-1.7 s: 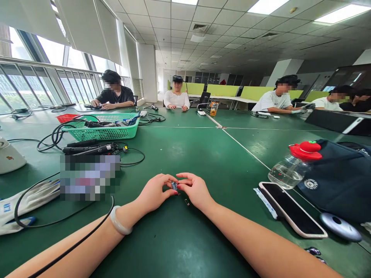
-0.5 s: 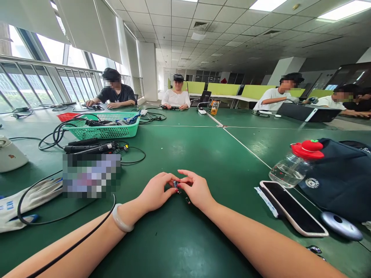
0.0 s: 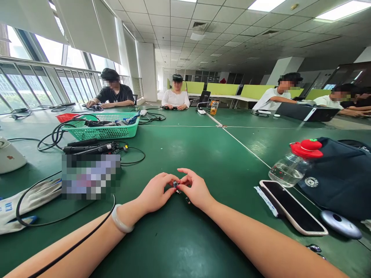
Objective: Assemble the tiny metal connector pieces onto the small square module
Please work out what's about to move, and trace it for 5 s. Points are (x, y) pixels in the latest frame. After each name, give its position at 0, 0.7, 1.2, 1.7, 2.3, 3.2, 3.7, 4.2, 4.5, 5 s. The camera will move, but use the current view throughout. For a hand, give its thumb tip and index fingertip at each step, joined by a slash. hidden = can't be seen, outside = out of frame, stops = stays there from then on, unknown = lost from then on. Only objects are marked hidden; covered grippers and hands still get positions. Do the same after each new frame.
left hand: (175, 188)/(180, 184) (168, 185)/(174, 181) (170, 185)/(175, 181) (173, 189)/(171, 183) (176, 194)/(175, 188) (173, 192)/(172, 186) (176, 195)/(176, 189) (173, 188)/(172, 183) (171, 186)/(171, 182) (175, 190)/(172, 185)
right hand: (178, 186)/(176, 171) (184, 198)/(181, 192) (178, 194)/(176, 193) (182, 183)/(181, 188) (176, 186)/(177, 189) (181, 187)/(180, 191) (179, 186)/(177, 190) (176, 194)/(174, 193) (176, 194)/(174, 197) (180, 183)/(174, 184)

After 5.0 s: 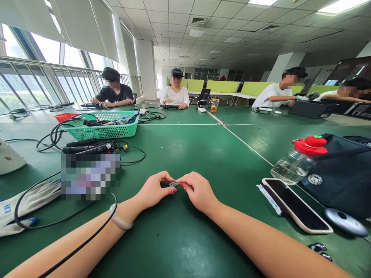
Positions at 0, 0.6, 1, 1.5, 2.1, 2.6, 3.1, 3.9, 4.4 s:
tiny silver metal connector: (184, 192) (184, 192) (184, 192) (184, 192) (185, 189) (186, 187) (179, 188) (178, 185) hidden
left hand: (176, 190)/(173, 185) (179, 190)/(172, 184) (180, 188)/(174, 184) (179, 189)/(175, 183) (179, 190)/(176, 184) (179, 192)/(175, 185) (179, 196)/(175, 188) (179, 189)/(176, 182) (171, 183)/(173, 181)
right hand: (181, 182)/(175, 184) (179, 186)/(175, 187) (178, 185)/(175, 186) (186, 193)/(187, 193) (183, 189)/(182, 192) (190, 186)/(189, 189) (183, 185)/(181, 188) (179, 187)/(178, 184) (175, 190)/(179, 186)

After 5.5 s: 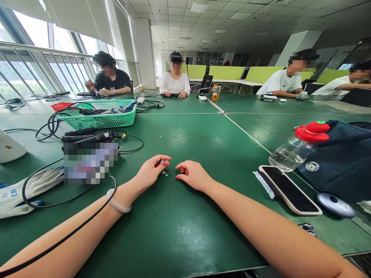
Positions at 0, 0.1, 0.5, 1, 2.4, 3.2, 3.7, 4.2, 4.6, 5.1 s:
small blue square circuit module: (165, 163) hidden hidden hidden (171, 168) (174, 170) (175, 174) (172, 169) (165, 164) (167, 168)
left hand: (165, 161)/(168, 157) (167, 162)/(171, 158) (143, 153)/(148, 153) (161, 159)/(165, 158) (171, 172)/(174, 162) (174, 174)/(179, 164) (173, 176)/(181, 167) (170, 172)/(177, 163) (167, 167)/(170, 163) (169, 171)/(168, 166)
right hand: (176, 177)/(176, 170) (176, 177)/(175, 169) (173, 179)/(170, 169) (173, 179)/(168, 172) (178, 169)/(178, 169) (178, 169)/(177, 161) (179, 170)/(174, 158) (177, 172)/(174, 156) (175, 179)/(176, 182) (177, 174)/(177, 177)

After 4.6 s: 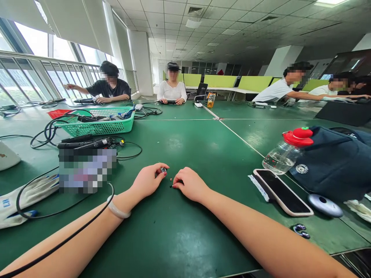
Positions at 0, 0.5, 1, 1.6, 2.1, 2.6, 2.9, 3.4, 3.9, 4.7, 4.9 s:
small blue square circuit module: (163, 170) (166, 174) (169, 179) (169, 181) (165, 173) (167, 174) (167, 174) (164, 171) (165, 172) (170, 178) (169, 179)
left hand: (165, 173)/(168, 169) (167, 177)/(167, 172) (174, 186)/(170, 178) (173, 185)/(170, 179) (168, 176)/(164, 172) (169, 178)/(166, 173) (169, 177)/(166, 172) (168, 173)/(164, 170) (168, 175)/(164, 171) (175, 185)/(169, 178) (175, 184)/(169, 177)
right hand: (173, 185)/(174, 188) (176, 180)/(176, 183) (172, 180)/(171, 181) (172, 178)/(173, 176) (174, 184)/(172, 179) (171, 182)/(171, 182) (171, 180)/(172, 182) (169, 184)/(169, 184) (173, 179)/(174, 182) (173, 175)/(172, 178) (173, 174)/(173, 178)

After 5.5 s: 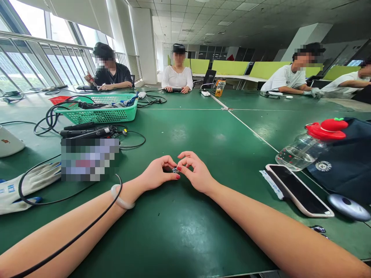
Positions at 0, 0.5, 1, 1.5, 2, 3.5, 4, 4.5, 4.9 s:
small blue square circuit module: (176, 170) (174, 170) (175, 170) (175, 168) (172, 162) (176, 170) (175, 173) (175, 169) (173, 167)
tiny silver metal connector: hidden hidden hidden hidden hidden (189, 173) (178, 173) (178, 170) hidden
left hand: (180, 177)/(174, 169) (180, 177)/(174, 169) (180, 177)/(174, 170) (179, 174)/(173, 167) (176, 168)/(170, 162) (179, 177)/(173, 171) (180, 180)/(174, 173) (179, 176)/(174, 169) (180, 171)/(182, 166)
right hand: (177, 167)/(178, 170) (177, 168)/(177, 171) (178, 168)/(178, 172) (182, 166)/(179, 166) (176, 175)/(175, 177) (194, 172)/(192, 174) (181, 171)/(179, 174) (180, 171)/(179, 169) (173, 174)/(177, 173)

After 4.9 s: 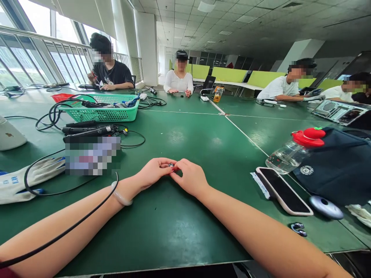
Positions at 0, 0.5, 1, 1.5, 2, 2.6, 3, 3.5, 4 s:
left hand: (178, 169)/(180, 165) (138, 152)/(143, 150) (138, 153)/(137, 150) (149, 153)/(151, 151) (164, 162)/(168, 159) (174, 177)/(178, 173) (175, 172)/(178, 169) (170, 162)/(172, 159) (170, 165)/(173, 165)
right hand: (171, 171)/(175, 171) (188, 166)/(186, 168) (189, 165)/(186, 164) (186, 168)/(184, 167) (304, 137)/(271, 151) (175, 179)/(170, 174) (170, 181)/(169, 176) (170, 182)/(164, 180) (173, 176)/(170, 179)

